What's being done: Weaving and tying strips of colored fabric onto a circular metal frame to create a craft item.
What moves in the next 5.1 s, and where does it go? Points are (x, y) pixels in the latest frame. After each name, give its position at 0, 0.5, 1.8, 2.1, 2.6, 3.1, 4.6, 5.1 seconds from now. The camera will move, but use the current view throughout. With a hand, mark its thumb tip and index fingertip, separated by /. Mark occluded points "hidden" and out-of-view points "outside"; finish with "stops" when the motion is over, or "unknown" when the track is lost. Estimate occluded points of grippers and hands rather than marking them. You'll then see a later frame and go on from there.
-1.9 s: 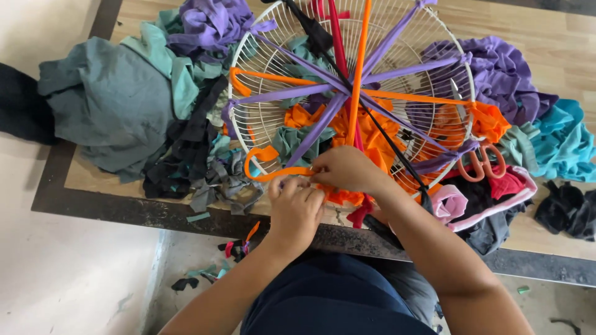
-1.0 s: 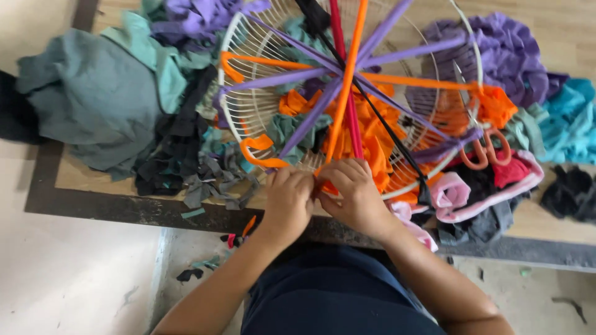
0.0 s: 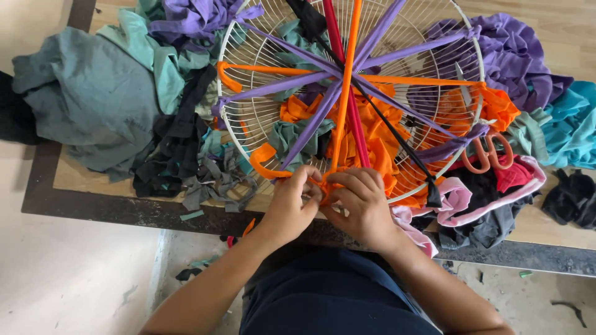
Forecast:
round white wire frame: (351, 78) (349, 80) (347, 80) (348, 83) (348, 86) (349, 89) (351, 95) (354, 96)
gray-green fabric scrap: (296, 138) (296, 138) (296, 138) (296, 138) (296, 138) (296, 138) (308, 158) (279, 119)
left hand: (320, 198)/(319, 181) (322, 200)/(320, 179) (328, 205)/(334, 182) (350, 170)/(329, 173) (339, 151)/(323, 161) (341, 233)/(335, 211) (289, 165)/(292, 150) (277, 149)/(273, 145)
right hand: (324, 206)/(332, 197) (333, 206)/(332, 197) (334, 216)/(335, 205) (336, 220)/(337, 214) (322, 242)/(327, 235) (442, 178)/(439, 169) (426, 177)/(419, 168) (420, 180)/(417, 172)

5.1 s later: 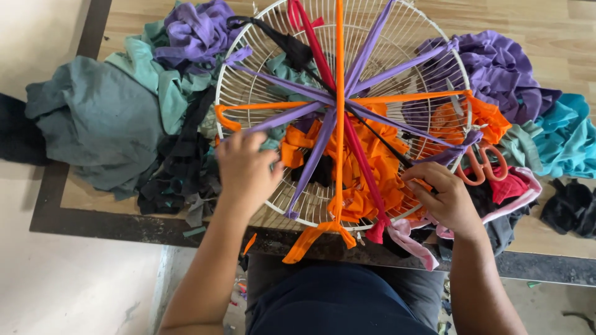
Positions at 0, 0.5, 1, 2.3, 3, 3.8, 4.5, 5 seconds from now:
black fabric strip: (315, 171) (322, 160) (309, 117) (327, 126) (355, 107) (354, 105) (361, 115) (358, 118)
gray-green fabric scrap: (270, 132) (244, 150) stops
left hand: (272, 161)/(268, 157) (321, 153)/(321, 150) (249, 91)/(259, 99) (312, 141)/(300, 139) (219, 151)/(227, 156) (242, 168)/(237, 163) (270, 173)/(266, 166) (267, 179)/(249, 162)
right hand: (410, 185)/(407, 177) (387, 167)/(385, 152) (370, 127)/(356, 131) (340, 134)/(320, 107) (473, 73)/(458, 67) (467, 53)/(460, 28) (297, 173)/(281, 161) (281, 162)/(278, 156)

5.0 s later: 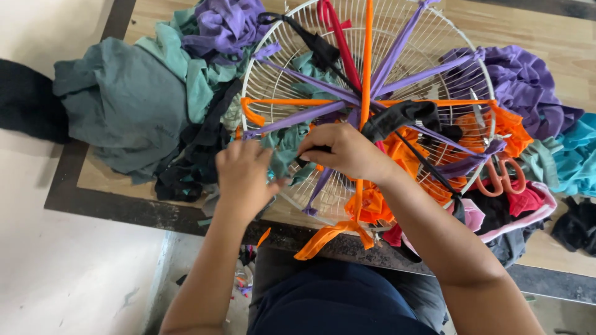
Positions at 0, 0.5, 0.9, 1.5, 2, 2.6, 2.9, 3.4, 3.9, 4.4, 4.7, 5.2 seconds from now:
black fabric strip: (386, 121) (381, 123) (375, 123) (377, 122) (377, 123) (372, 129) (369, 132) (373, 139) (371, 135) stops
left hand: (285, 174)/(268, 155) (276, 151)/(282, 130) (266, 180)/(267, 172) (269, 183)/(270, 172) (266, 184)/(264, 177) (264, 184)/(263, 173) (271, 173)/(269, 166) (282, 194)/(281, 175) (280, 195)/(284, 176) (281, 191)/(277, 178) (278, 187)/(274, 180) (278, 196)/(274, 187)
right hand: (304, 158)/(301, 152) (293, 174)/(289, 168) (279, 172)/(272, 166) (281, 177)/(275, 172) (280, 181)/(273, 173) (277, 170)/(272, 169) (276, 183)/(277, 185) (288, 191)/(287, 185) (290, 186)/(286, 186) (286, 193)/(289, 180) (288, 186)/(287, 174) (287, 198)/(288, 187)

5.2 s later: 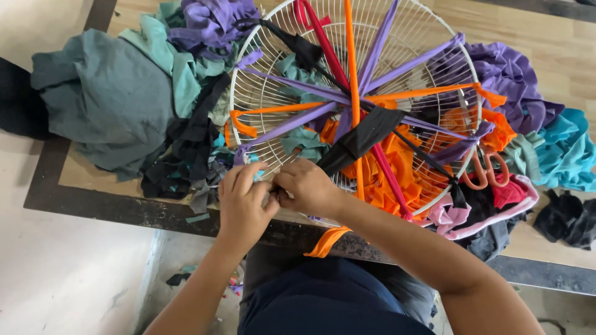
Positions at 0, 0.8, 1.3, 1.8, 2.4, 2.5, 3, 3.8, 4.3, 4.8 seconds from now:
black fabric strip: (365, 134) (366, 133) (364, 129) (321, 112) (339, 100) (341, 99) (346, 98) (345, 97) (350, 107) (344, 102)
left hand: (272, 196)/(267, 187) (272, 191)/(266, 188) (220, 172)/(219, 178) (258, 160)/(238, 143) (326, 236)/(338, 207) (325, 232)/(333, 216) (264, 187)/(276, 175) (351, 245)/(360, 220) (346, 235)/(349, 220) (335, 225)/(336, 213)
right hand: (280, 198)/(281, 187) (276, 189)/(271, 186) (288, 180)/(291, 175) (345, 104)/(347, 103) (408, 127)/(408, 123) (407, 135)/(410, 131) (398, 170)/(406, 169) (365, 193)/(370, 181) (369, 230)/(379, 232) (345, 230)/(361, 232)

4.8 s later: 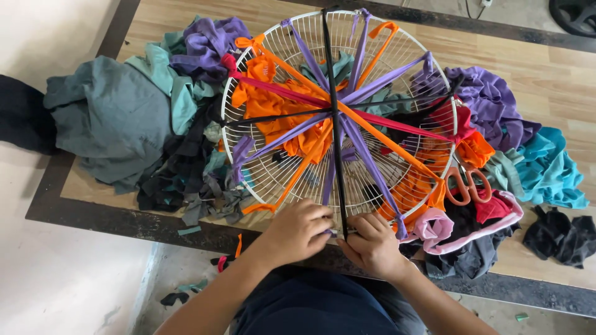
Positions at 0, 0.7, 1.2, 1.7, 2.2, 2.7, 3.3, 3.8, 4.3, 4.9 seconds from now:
left hand: (329, 237)/(330, 224) (339, 215)/(333, 205) (340, 228)/(338, 218) (341, 244)/(335, 232) (330, 255)/(323, 245) (331, 253)/(326, 246) (337, 251)/(332, 242) (337, 265)/(333, 258) (339, 240)/(341, 241) (328, 230)/(333, 237)
right hand: (339, 242)/(355, 244) (344, 267)/(352, 255) (351, 224)/(344, 208) (361, 232)/(355, 220) (357, 229)/(351, 219) (350, 236)/(349, 221) (358, 238)/(351, 226) (360, 229)/(354, 219) (348, 240)/(342, 227) (339, 223)/(337, 219)

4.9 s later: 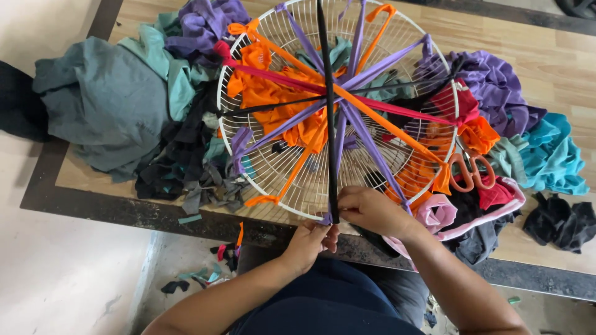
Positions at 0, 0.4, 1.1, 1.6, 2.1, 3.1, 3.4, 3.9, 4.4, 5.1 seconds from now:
black fabric strip: (331, 108) (330, 107) (334, 107) (350, 110) (344, 105) (339, 110) (336, 109) (335, 112) (330, 113) (336, 107)
left hand: (329, 223)/(335, 230) (328, 220)/(334, 230) (329, 141)/(327, 134) (350, 124)/(348, 120) (336, 110)/(338, 103) (347, 190)/(338, 185) (349, 211)/(339, 203) (345, 220)/(341, 207) (337, 218)/(329, 211) (325, 217)/(328, 205)
right hand: (342, 216)/(339, 212) (334, 218)/(336, 214) (341, 214)/(342, 209) (344, 218)/(346, 213) (346, 218)/(348, 213) (356, 176)/(363, 168) (357, 159)/(363, 152) (345, 180)/(348, 171) (340, 206)/(346, 201) (327, 190)/(323, 182)

